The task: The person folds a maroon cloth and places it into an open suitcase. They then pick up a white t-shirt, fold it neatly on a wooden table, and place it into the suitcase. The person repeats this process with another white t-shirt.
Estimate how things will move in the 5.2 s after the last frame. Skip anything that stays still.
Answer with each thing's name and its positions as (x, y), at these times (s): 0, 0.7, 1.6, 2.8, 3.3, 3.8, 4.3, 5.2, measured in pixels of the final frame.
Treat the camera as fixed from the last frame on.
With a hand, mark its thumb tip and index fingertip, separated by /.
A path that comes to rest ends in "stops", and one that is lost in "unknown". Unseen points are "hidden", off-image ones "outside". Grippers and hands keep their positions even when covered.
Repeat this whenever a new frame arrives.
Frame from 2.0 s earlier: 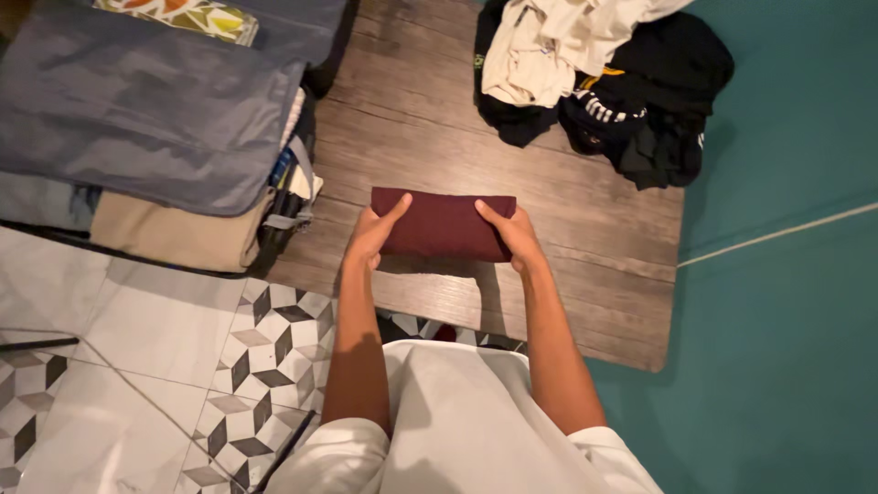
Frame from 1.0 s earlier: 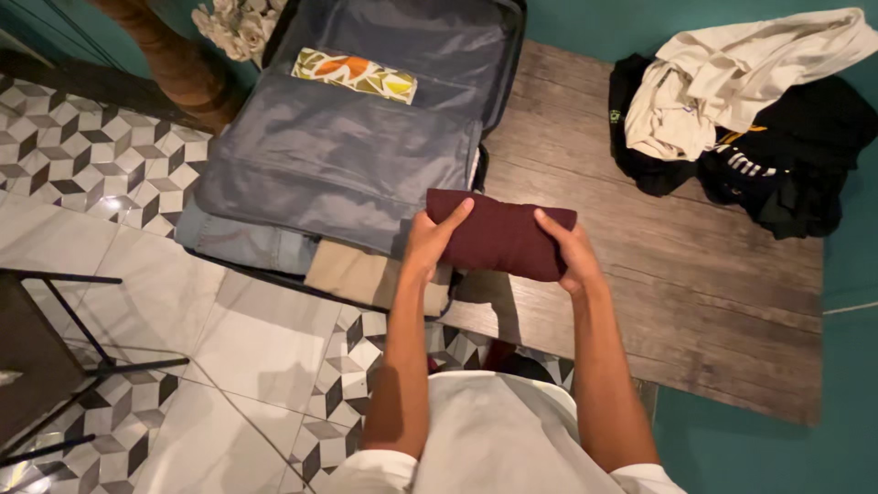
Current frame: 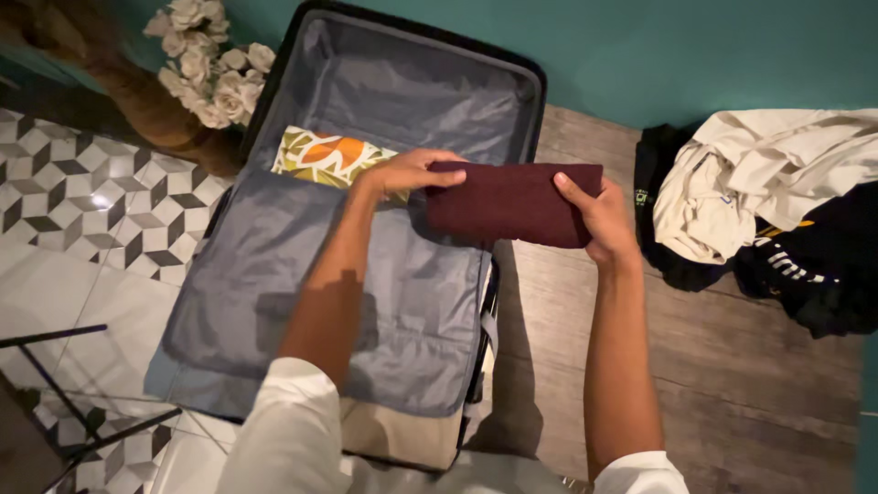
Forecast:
folded maroon cloth: (513, 203) (461, 186) (451, 196) (449, 199) (449, 192) (460, 194) (453, 190) (436, 200)
left hand: (461, 178)/(470, 169) (463, 132)/(442, 153) (443, 178)/(449, 150) (419, 195)/(433, 146) (415, 192)/(432, 146) (388, 150)/(377, 137) (410, 200)/(424, 147) (449, 357)/(455, 354)
right hand: (561, 178)/(558, 175) (491, 150)/(492, 153) (452, 185)/(465, 161) (430, 196)/(463, 161) (449, 210)/(463, 166) (449, 195)/(466, 189) (442, 190)/(472, 170) (511, 367)/(503, 363)

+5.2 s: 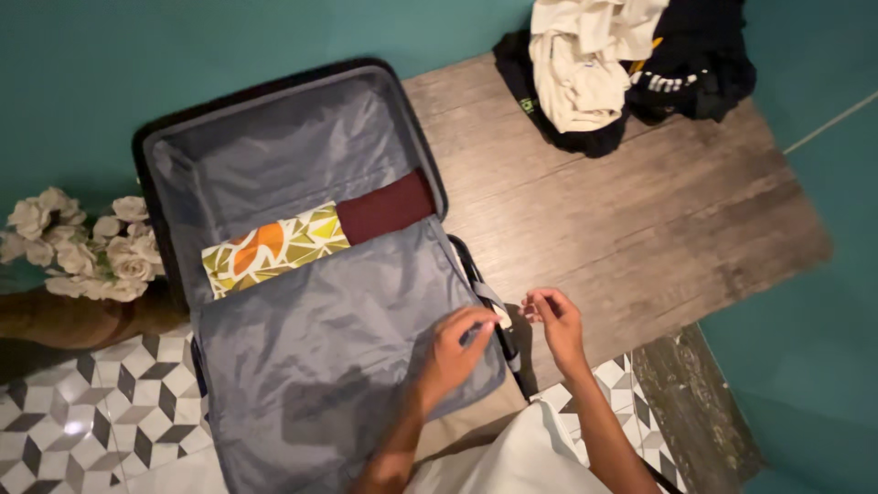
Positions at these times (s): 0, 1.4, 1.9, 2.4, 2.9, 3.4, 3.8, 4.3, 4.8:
white Pelita Air printed t-shirt: (579, 85) (579, 85) (579, 85) (579, 85) (595, 85) (590, 87) (595, 83) (610, 88) (641, 121)
left hand: (490, 324)/(493, 318) (727, 357)/(726, 353) (713, 268)/(713, 268) (629, 233)/(627, 231) (618, 246)/(613, 243) (643, 231)/(639, 228) (643, 222)/(639, 220) (651, 214)/(646, 213) (659, 182)/(648, 177)
right hand: (537, 297)/(529, 299) (772, 386)/(754, 383) (756, 299)/(741, 298) (682, 187)/(672, 192) (623, 102)/(632, 98) (623, 101)/(623, 106) (625, 109)/(629, 111) (653, 127)/(655, 134) (701, 196)/(703, 197)

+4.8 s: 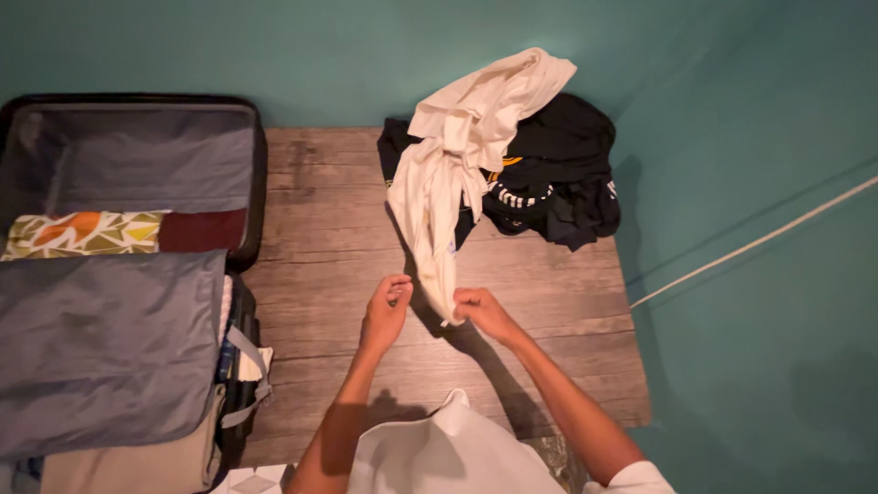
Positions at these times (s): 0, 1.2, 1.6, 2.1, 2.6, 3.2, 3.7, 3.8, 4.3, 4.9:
white Pelita Air printed t-shirt: (431, 220) (377, 276) (363, 289) (330, 351) (323, 341) (313, 332) (364, 229) (377, 190) (371, 135) (412, 287)
left hand: (410, 286)/(409, 277) (294, 320)/(304, 304) (273, 349)/(282, 371) (215, 391)/(253, 380) (275, 377)/(248, 314) (186, 337)/(201, 317) (119, 203)/(104, 186) (95, 152)/(87, 144) (15, 221)/(32, 190) (281, 406)/(280, 393)
right hand: (458, 315)/(460, 317) (418, 278)/(426, 235) (351, 331)/(301, 306) (338, 379)/(300, 361) (309, 325)/(296, 301) (412, 297)/(404, 285) (590, 142)/(573, 124) (634, 99)/(621, 83) (735, 129)/(726, 113) (546, 350)/(547, 341)

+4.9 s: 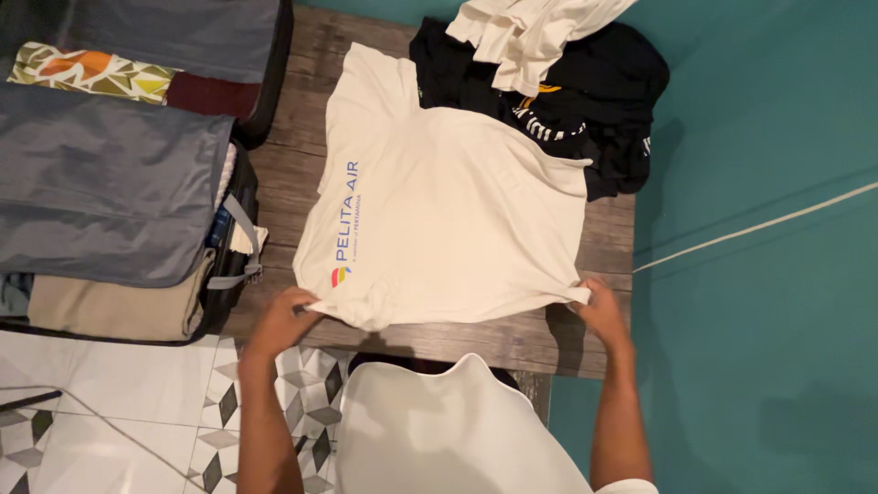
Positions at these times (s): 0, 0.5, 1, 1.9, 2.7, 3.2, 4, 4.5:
white Pelita Air printed t-shirt: (453, 220) (472, 226) (465, 249) (454, 237) (457, 222) (487, 188) (495, 166) (478, 164)
left hand: (318, 309)/(318, 298) (330, 289)/(327, 276) (345, 290)/(335, 280) (330, 264)/(321, 270) (277, 212)/(281, 210) (235, 107)/(235, 87) (189, 60)/(181, 30) (167, 62)/(152, 29)
right hand: (575, 301)/(578, 292) (634, 316)/(634, 300) (627, 330)/(621, 318) (594, 293)/(596, 297) (659, 246)/(670, 233) (778, 214)/(787, 195) (864, 163)/outside (829, 163)/(843, 142)

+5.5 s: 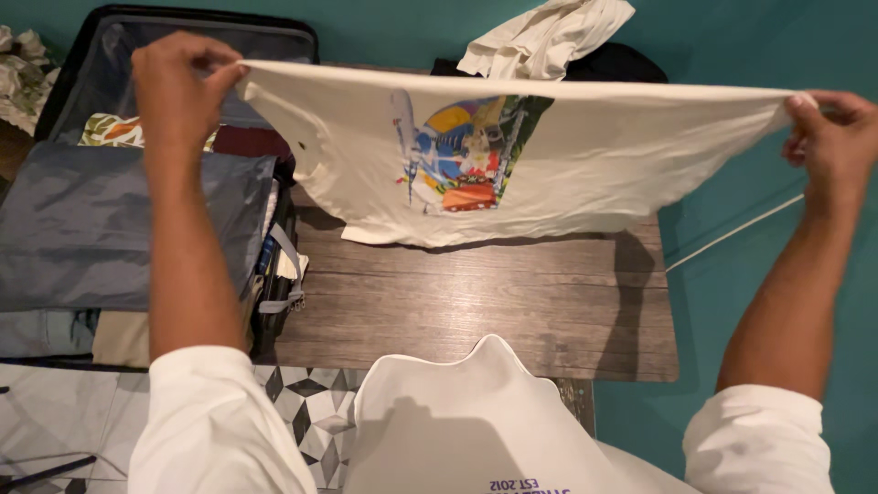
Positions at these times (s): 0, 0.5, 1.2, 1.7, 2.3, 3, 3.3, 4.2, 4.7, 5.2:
white Pelita Air printed t-shirt: (487, 154) (516, 86) (483, 218) (482, 218) (469, 228) (474, 227) (476, 223) (481, 230) (474, 232) (469, 230)
left hand: (232, 65)/(226, 55) (229, 62)/(223, 50) (333, 286)/(335, 274) (421, 277)/(427, 260) (467, 262)/(465, 254) (475, 260)/(472, 256) (474, 257)/(471, 254) (426, 279)/(408, 251) (410, 290)/(387, 255) (369, 284)/(351, 260)
right hand: (796, 105)/(799, 105) (842, 166)/(838, 156) (631, 298)/(629, 293) (617, 283)/(613, 263) (604, 284)/(607, 267) (616, 263)/(621, 260) (618, 255)/(623, 253) (563, 290)/(583, 268) (564, 296)/(585, 274) (539, 275)/(557, 260)

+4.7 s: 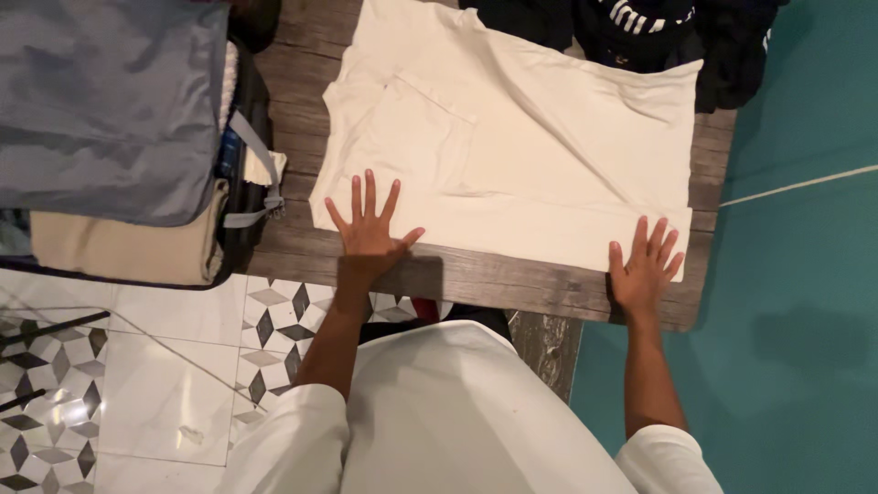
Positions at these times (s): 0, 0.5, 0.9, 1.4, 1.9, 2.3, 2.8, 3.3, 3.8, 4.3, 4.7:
white Pelita Air printed t-shirt: (510, 148) (504, 144) (502, 133) (493, 134) (483, 141) (486, 139) (492, 143) (492, 145) (483, 169) (489, 166) (491, 180)
left hand: (423, 230)/(395, 181) (373, 217)/(349, 185) (321, 208)/(304, 208) (313, 203)/(290, 193) (310, 188)/(320, 182) (320, 212)/(322, 208) (414, 199)/(395, 162) (420, 208)/(391, 154) (411, 221)/(381, 173) (354, 86)/(330, 60) (365, 25)/(349, 42)
right hand: (612, 247)/(645, 221) (585, 217)/(613, 199) (463, 112)/(475, 99) (417, 132)/(416, 128) (399, 212)/(398, 201) (406, 223)/(403, 215) (536, 218)/(540, 199) (586, 224)/(623, 194) (581, 239)/(615, 211) (619, 138)/(631, 111) (626, 104)/(637, 76)

